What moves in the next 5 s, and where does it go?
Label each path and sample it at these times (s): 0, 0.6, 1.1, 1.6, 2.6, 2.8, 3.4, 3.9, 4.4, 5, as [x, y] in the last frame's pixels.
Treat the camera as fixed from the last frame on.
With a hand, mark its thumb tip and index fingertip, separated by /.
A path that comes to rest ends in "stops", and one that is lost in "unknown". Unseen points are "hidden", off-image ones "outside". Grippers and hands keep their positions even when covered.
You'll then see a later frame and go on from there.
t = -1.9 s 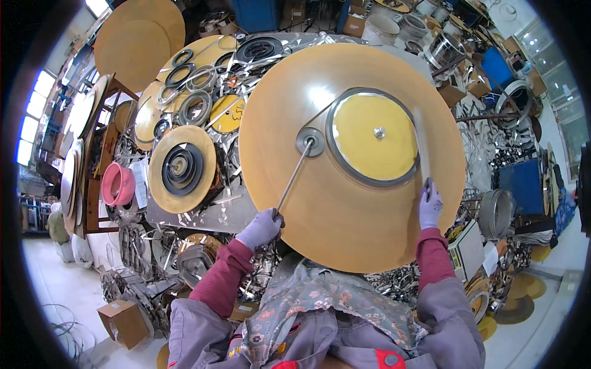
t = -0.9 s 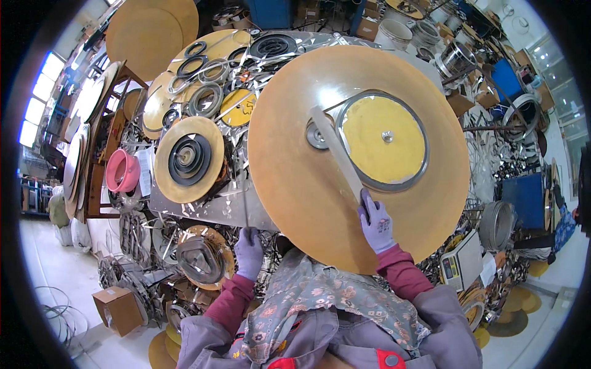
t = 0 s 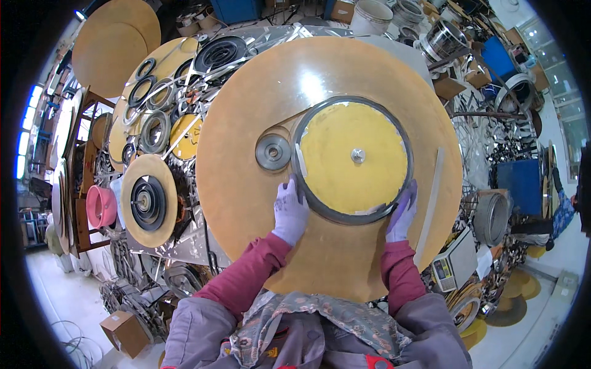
left hand: [300, 195]/[294, 179] [199, 319]/[187, 316] outside [333, 360]/[328, 363] [194, 311]/[181, 305] [189, 288]/[176, 280] [199, 295]/[180, 285] [204, 305]/[192, 292] [197, 302]/[193, 292] [195, 300]/[192, 289]
right hand: [407, 188]/[413, 180] [366, 126]/[370, 104] [253, 345]/[246, 351] [228, 314]/[223, 314] [193, 290]/[176, 282] [186, 279]/[172, 269] [195, 290]/[195, 283] stops

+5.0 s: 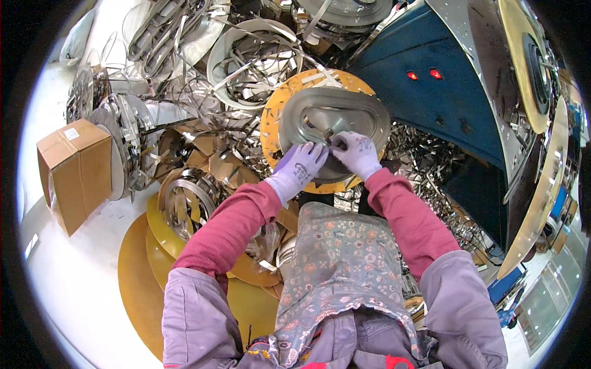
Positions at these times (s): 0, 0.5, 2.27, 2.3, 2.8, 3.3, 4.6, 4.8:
loose gray coil of steel strip: [336, 120] [331, 123] [541, 61] [529, 101] hidden hidden [510, 67] [510, 67]
left hand: [310, 168]/[324, 149] [311, 169]/[314, 161] unknown
right hand: [334, 150]/[336, 138] [330, 158]/[327, 149] unknown

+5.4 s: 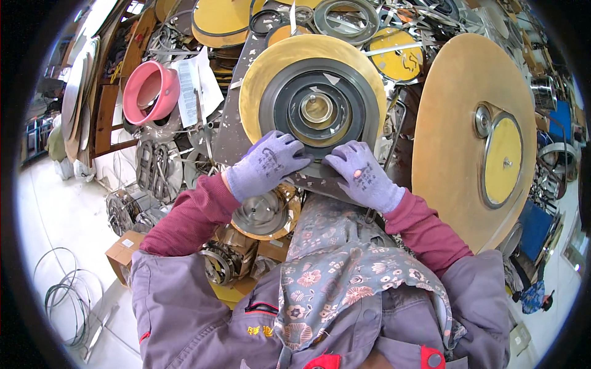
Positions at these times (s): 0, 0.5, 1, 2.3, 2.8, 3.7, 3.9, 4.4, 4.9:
flat steel ruler: [504, 225] [504, 225] [504, 225] [504, 225] [504, 225] [504, 225] [504, 225] [485, 242] [538, 251]
loose gray coil of steel strip: [319, 115] [318, 115] [323, 113] [400, 85] [340, 102] [337, 104] [345, 111] [335, 115] [325, 120]
left hand: [288, 171]/[309, 158] [316, 186]/[327, 156] [350, 169]/[357, 133] [373, 1]/[375, 9] [251, 5]/[277, 10] [319, 56]/[295, 61] [351, 51]/[331, 48] [482, 48]/[475, 41] [502, 239]/[512, 233]
right hand: [342, 181]/[330, 159] [356, 181]/[357, 143] [376, 129]/[383, 126] [372, 85]/[361, 49] [317, 211]/[304, 211] [538, 163]/[550, 155] [503, 237]/[511, 241] [463, 273]/[464, 271] [536, 240]/[537, 236]

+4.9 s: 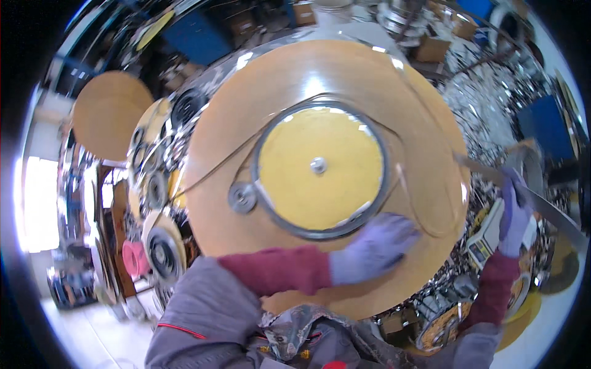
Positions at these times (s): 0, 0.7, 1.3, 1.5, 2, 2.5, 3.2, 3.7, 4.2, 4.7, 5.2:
flat steel ruler: [525, 194] [504, 226] [234, 333] [245, 154] [310, 26] [413, 72] [206, 145] [214, 113] [234, 123] [242, 185] [220, 80]
long metal rod with dark handle: hidden [221, 250] [199, 276] [236, 266] [248, 254] [230, 249] [226, 256] [232, 258] [226, 236] [216, 220] [244, 260]
small round metal guide roller: [243, 197] [243, 197] [243, 197] [254, 213] [261, 212] [241, 209] [230, 216] [233, 220] [227, 189] [225, 173] [246, 218]
left hand: [400, 254]/[415, 232] [241, 272]/[228, 266] [209, 303]/[205, 296] [234, 304]/[227, 291] [239, 289]/[235, 279] [220, 287]/[219, 283] [220, 292]/[218, 292] [228, 295]/[226, 296] [226, 278]/[223, 276] [216, 256]/[215, 258] [243, 300]/[240, 300]
right hand: [509, 181]/[509, 171] [491, 152]/[493, 144] [373, 179]/[373, 160] [235, 175]/[237, 160] [299, 65]/[300, 57] [404, 78]/[405, 74] [250, 186]/[249, 178] [225, 166]/[220, 163] [258, 145]/[258, 137] [266, 208]/[263, 202] [219, 104]/[224, 98]

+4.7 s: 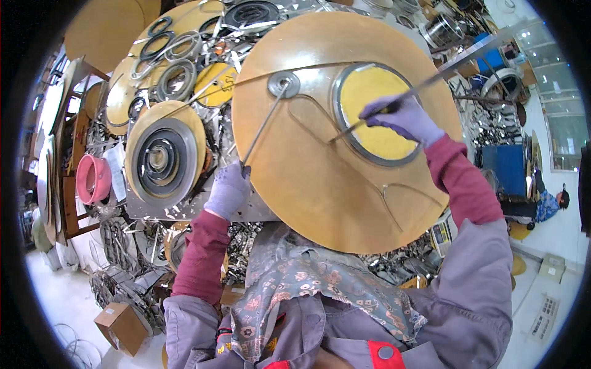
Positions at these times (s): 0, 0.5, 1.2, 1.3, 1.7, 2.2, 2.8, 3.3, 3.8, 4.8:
flat steel ruler: [417, 89] [383, 15] [373, 86] [362, 87] [366, 88] [367, 90] [371, 92] stops
long metal rod with dark handle: [263, 127] [291, 177] [288, 159] [290, 159] [293, 156] [288, 153] [287, 154] [291, 158] [291, 160] [291, 167]
small round metal guide roller: [284, 85] [302, 127] [317, 117] [320, 120] [319, 115] [317, 117] [317, 119] [322, 124] [322, 126] [318, 132]
left hand: [248, 169]/[241, 173] [277, 227]/[269, 227] [266, 203]/[261, 203] [269, 204]/[263, 204] [273, 199]/[267, 200] [263, 195]/[257, 196] [263, 196]/[258, 197] [265, 201]/[262, 199] [265, 200]/[260, 199] [264, 206]/[260, 204]
right hand: [372, 119]/[367, 115] [369, 27]/[367, 25] [380, 128]/[386, 121] [377, 128]/[383, 121] [379, 128]/[385, 121] [382, 131]/[387, 124] [385, 134]/[390, 126] stops

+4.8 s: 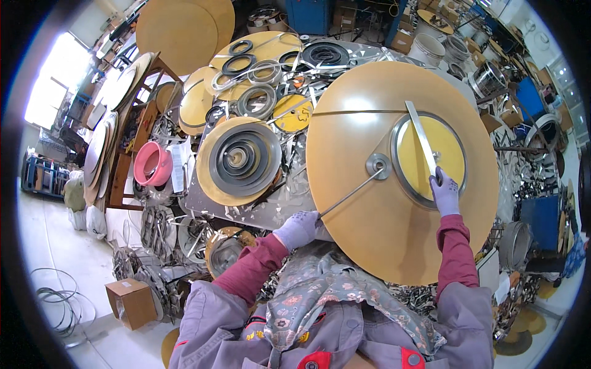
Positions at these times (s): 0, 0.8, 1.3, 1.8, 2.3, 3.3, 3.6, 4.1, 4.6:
flat steel ruler: [423, 140] [423, 140] [411, 120] [264, 112] [220, 114] [508, 140] [529, 179] [480, 198] [430, 129]
long metal rod with dark handle: [349, 195] [354, 197] [360, 205] [353, 219] [352, 217] [348, 199] [330, 208] [317, 231] [317, 225]
small round metal guide roller: [379, 166] [382, 169] [386, 173] hidden hidden [379, 170] [363, 178] [349, 200] [349, 192]
left hand: [320, 223]/[316, 222] [322, 229]/[319, 228] [330, 237]/[327, 232] [336, 240]/[335, 238] [336, 240]/[336, 236] [312, 228]/[311, 226] [299, 236]/[293, 235] [285, 261]/[281, 260] [287, 259]/[283, 259]
right hand: [432, 178]/[439, 169] [432, 180]/[439, 171] [426, 167]/[430, 155] [273, 118]/[270, 109] [248, 110]/[243, 110] [501, 139]/[503, 129] [526, 185]/[526, 172] [503, 201]/[499, 194] [440, 164]/[442, 157]

